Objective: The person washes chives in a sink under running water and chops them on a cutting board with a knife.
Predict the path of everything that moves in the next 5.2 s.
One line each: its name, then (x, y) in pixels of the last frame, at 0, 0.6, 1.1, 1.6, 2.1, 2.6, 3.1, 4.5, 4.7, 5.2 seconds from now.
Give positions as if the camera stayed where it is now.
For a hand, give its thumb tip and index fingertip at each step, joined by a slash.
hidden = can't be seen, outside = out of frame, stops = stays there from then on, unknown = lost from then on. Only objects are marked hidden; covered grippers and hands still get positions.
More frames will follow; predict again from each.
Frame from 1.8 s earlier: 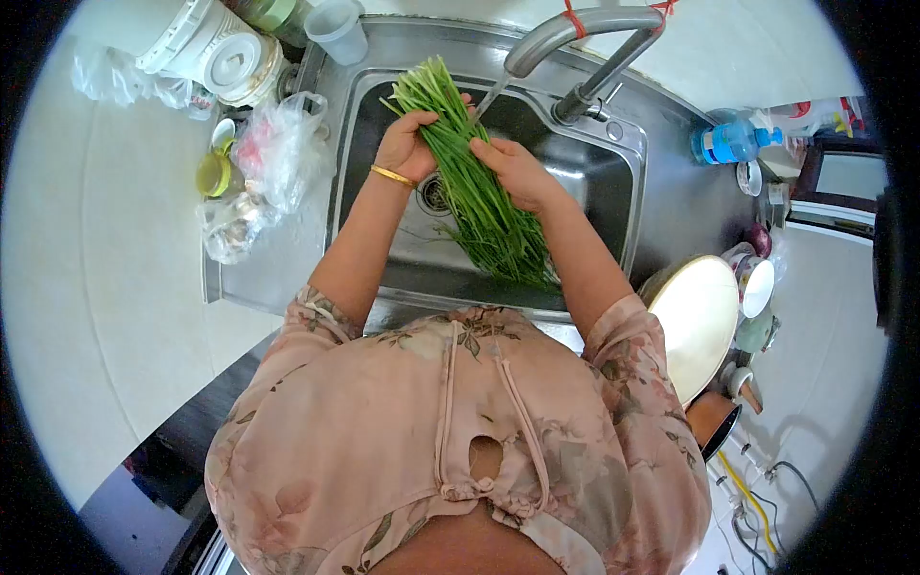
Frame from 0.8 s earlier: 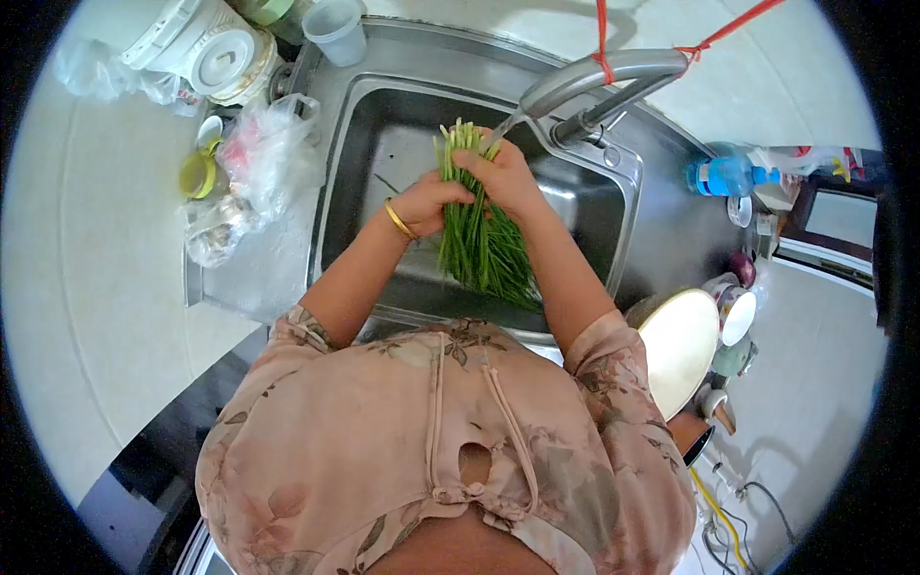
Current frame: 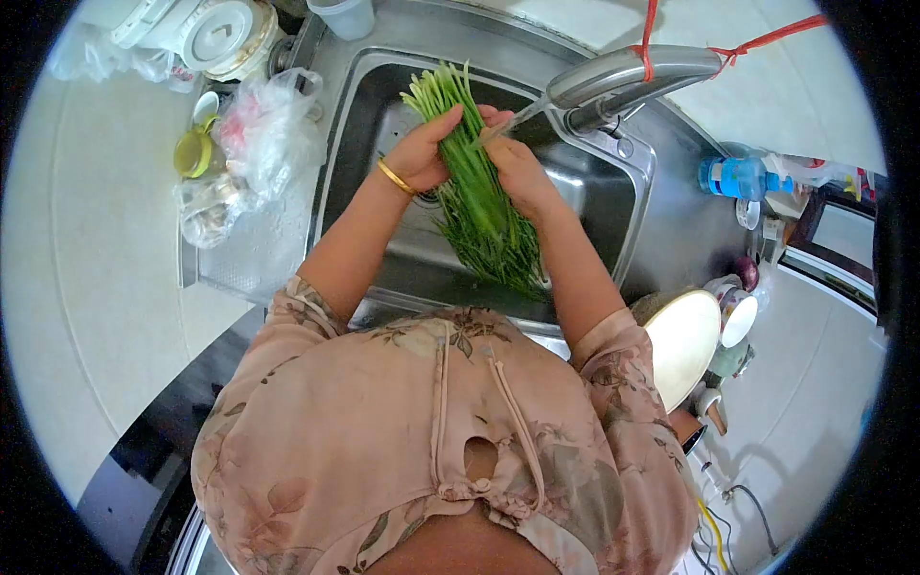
bunch of green chives: (463, 151) (485, 155) (469, 145) (457, 156) (456, 154) (485, 148) (476, 207) (599, 465) (599, 468) (597, 460)
steel cleaver: hidden hidden hidden hidden hidden hidden (586, 542) (590, 521) (594, 532) (604, 525)
metal faucet lever: (625, 118) (625, 118) (625, 118) (628, 112) (625, 112) (648, 157) (675, 234) hidden hidden hidden
left hand: (460, 103)/(493, 110) (493, 117)/(493, 129) (468, 98)/(468, 108) (486, 162)/(478, 154) (482, 168)/(474, 153) (488, 165)/(477, 151) (482, 175)/(482, 161) (578, 480)/(596, 474) (579, 479)/(603, 476) (581, 473)/(596, 472)
right hand: (483, 138)/(466, 145) (480, 192)/(487, 163) (580, 180)/(623, 153) (597, 104)/(655, 98) (596, 103)/(636, 93) (482, 146)/(511, 119) (543, 224)/(596, 199) (554, 506)/(556, 502) (559, 516)/(560, 515) (558, 517)/(559, 516)

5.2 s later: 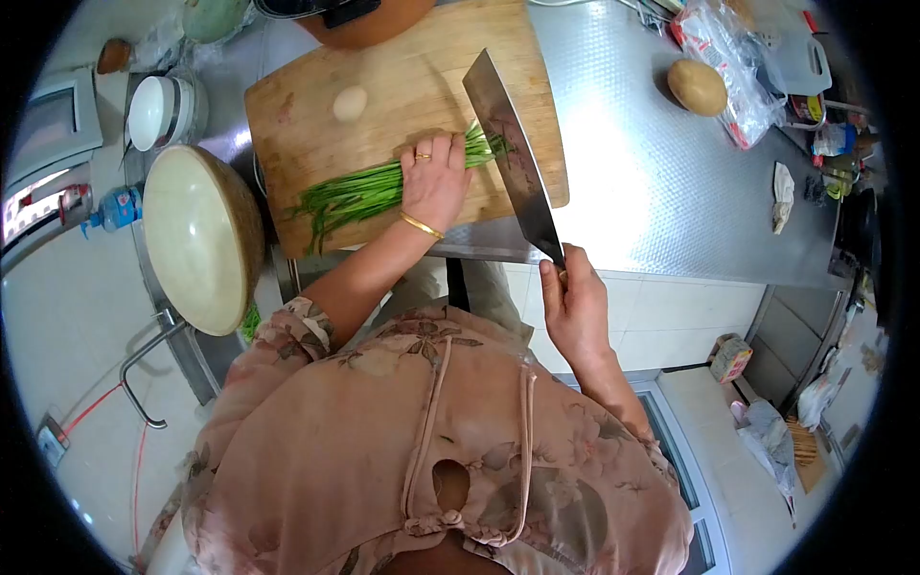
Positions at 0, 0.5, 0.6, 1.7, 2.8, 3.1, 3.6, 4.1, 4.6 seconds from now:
bunch of green chives: (394, 181) (390, 183) (389, 183) (384, 188) (363, 213) (353, 225) (345, 225) (350, 214) (362, 201)
steel cleaver: (517, 161) (497, 157) (492, 156) (528, 164) (560, 154) (542, 138) (519, 126) (508, 135) (508, 135)
left hand: (470, 174)/(461, 136) (470, 171)/(461, 136) (468, 173)/(461, 137) (453, 193)/(450, 143) (392, 239)/(403, 213) (377, 247)/(387, 215) (373, 246)/(381, 217) (362, 228)/(362, 198) (366, 213)/(369, 179)
right hand: (548, 267)/(558, 254) (541, 261)/(550, 253) (538, 256)/(547, 252) (561, 243)/(569, 246) (587, 231)/(602, 221) (572, 219)/(588, 206) (548, 206)/(555, 188) (409, 226)/(410, 221) (428, 200)/(431, 196)

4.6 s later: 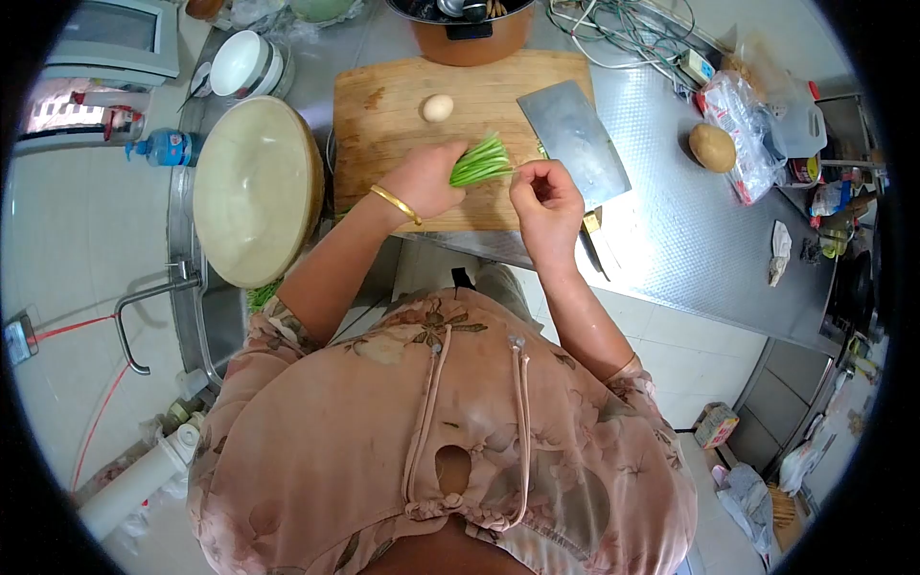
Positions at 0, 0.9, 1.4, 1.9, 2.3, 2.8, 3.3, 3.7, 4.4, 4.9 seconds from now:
bunch of green chives: (453, 175) (432, 189) (428, 194) (430, 190) (428, 186) (429, 185) (393, 180) (368, 154) (361, 178) (361, 178)
steel cleaver: (576, 148) (576, 148) (575, 142) (591, 143) (537, 184) (526, 180) (573, 167) (604, 164) (516, 195) (303, 391)
left hand: (455, 185)/(463, 160) (454, 192)/(452, 172) (458, 190)/(458, 176) (464, 185)/(462, 181) (467, 184)/(462, 181) (467, 182)/(461, 181) (420, 175)/(413, 161) (407, 152)/(373, 121) (536, 176)/(513, 135) (364, 320)/(348, 305)
right hand: (515, 179)/(518, 177) (502, 180)/(508, 177) (554, 184)/(569, 165) (601, 215)/(614, 184) (575, 255)/(581, 251) (565, 253)/(568, 246) (595, 237)/(600, 235) (630, 221)/(631, 217) (538, 238)/(537, 244) (430, 353)/(437, 348)

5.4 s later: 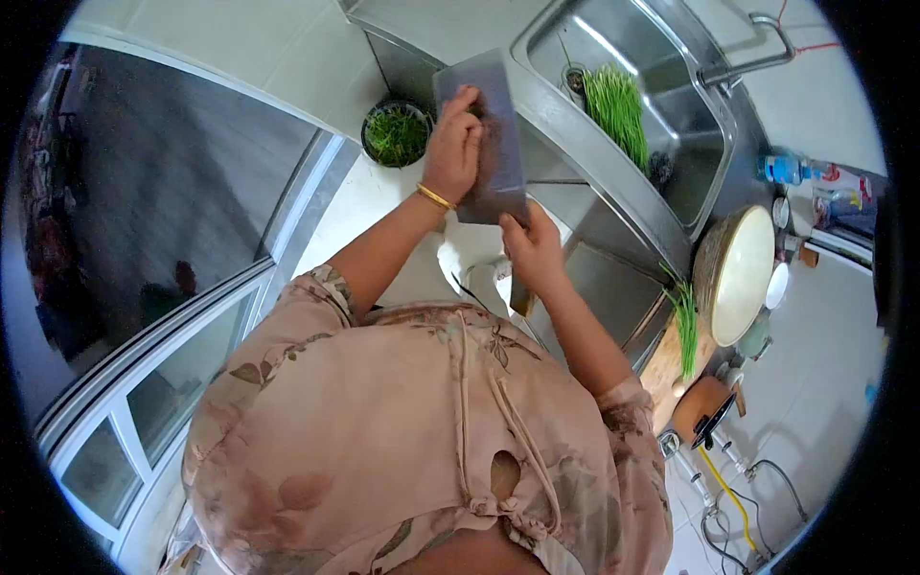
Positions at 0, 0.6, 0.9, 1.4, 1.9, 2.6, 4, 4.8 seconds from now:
bunch of green chives: (686, 319) (686, 319) (686, 319) (686, 319) (686, 319) (683, 331) (677, 290) (598, 218)
steel cleaver: (486, 147) (754, 255) (691, 435) (682, 448) (745, 442) (745, 442) hidden hidden
left hand: (479, 128)/(478, 123) (396, 88)/(381, 94) (412, 83)/(394, 64) (420, 60)/(396, 64) (571, 144)/(554, 137) (675, 291)/(670, 286) (680, 272)/(667, 268) (536, 193)/(529, 190)
right hand: (504, 220)/(504, 218) (586, 289)/(591, 293) (607, 454)/(606, 457) (613, 441)/(617, 447) (688, 373)/(708, 357) (691, 362)/(696, 355) (711, 331)/(721, 324) (664, 271)/(674, 258)

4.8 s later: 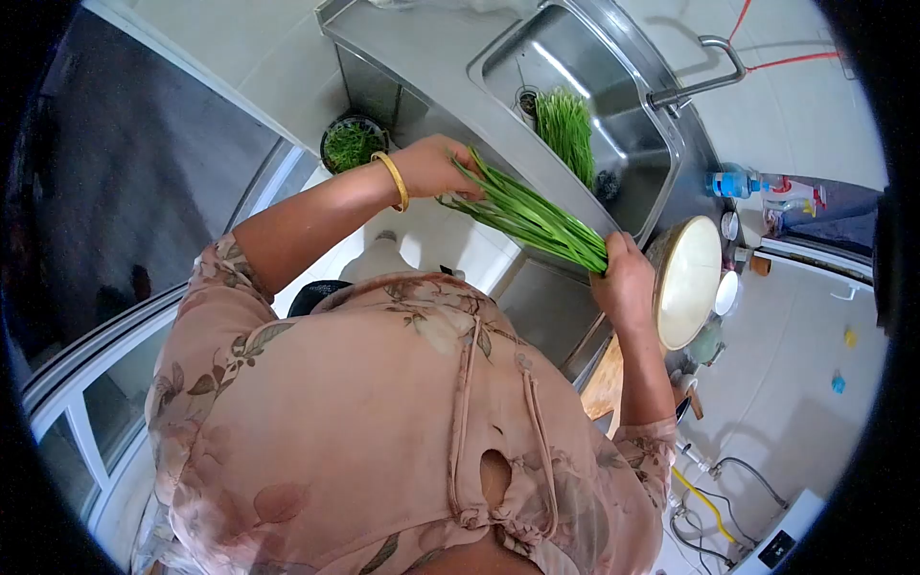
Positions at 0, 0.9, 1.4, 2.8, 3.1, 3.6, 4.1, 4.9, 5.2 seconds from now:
bunch of green chives: (539, 220) (532, 151) (519, 145) (509, 112) (501, 116) (570, 128) (626, 118) (628, 72) (628, 69)
left hand: (480, 191)/(474, 190) (322, 102)/(315, 98) (412, 92)/(421, 84) (423, 119)/(428, 103) (391, 101)/(387, 100) (339, 100)/(342, 88) (643, 144)/(677, 107) (651, 79)/(644, 77) (647, 67)/(642, 71)
right hand: (602, 265)/(611, 252) (591, 223)/(605, 209) (584, 217)/(597, 203) (561, 184)/(568, 170) (555, 183)/(561, 170) (608, 198)/(616, 183) (650, 139)/(649, 135) (684, 96)/(679, 107) (681, 101)/(675, 112)

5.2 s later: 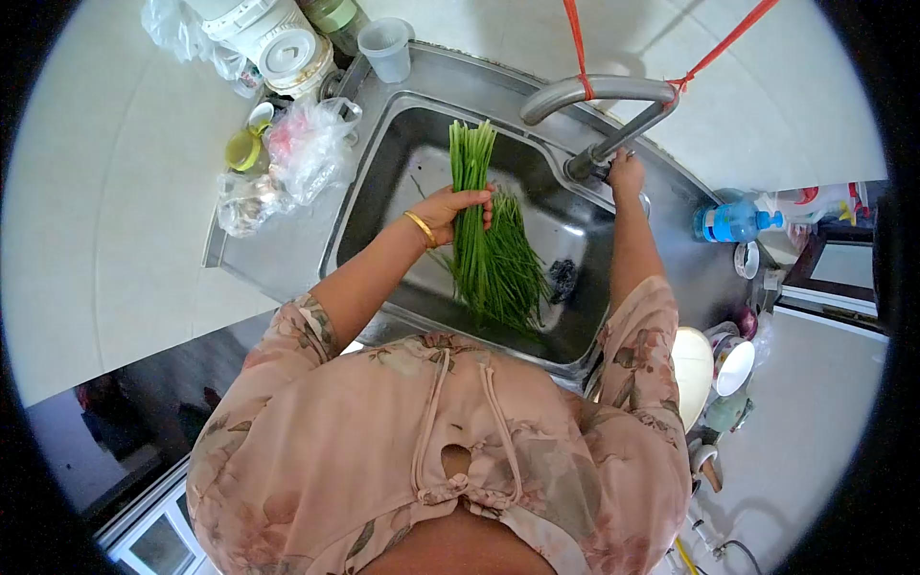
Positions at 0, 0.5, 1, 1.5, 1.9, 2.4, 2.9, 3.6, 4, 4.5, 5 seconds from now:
bunch of green chives: (470, 201) (470, 196) (467, 195) (465, 198) (473, 188) (478, 185) (498, 177) (448, 117) (484, 150) (479, 158) (467, 162)
left hand: (485, 194)/(491, 191) (478, 176)/(489, 176) (483, 185)/(486, 185) (466, 183)/(483, 185) (438, 147)/(469, 153) (456, 113)/(505, 130) (482, 130)/(505, 134) (432, 68)/(433, 75) (493, 123)/(494, 119) (481, 120)/(492, 125) (445, 116)/(461, 118)
right hand: (618, 146)/(618, 162) (619, 150)/(615, 165) (526, 162)/(531, 159) (472, 150)/(458, 162) (466, 157)/(472, 149) (501, 132)/(490, 140) (528, 111)/(508, 110) (521, 240)/(545, 225) (474, 178)/(494, 159) (501, 199)/(500, 208) (551, 201)/(551, 195)

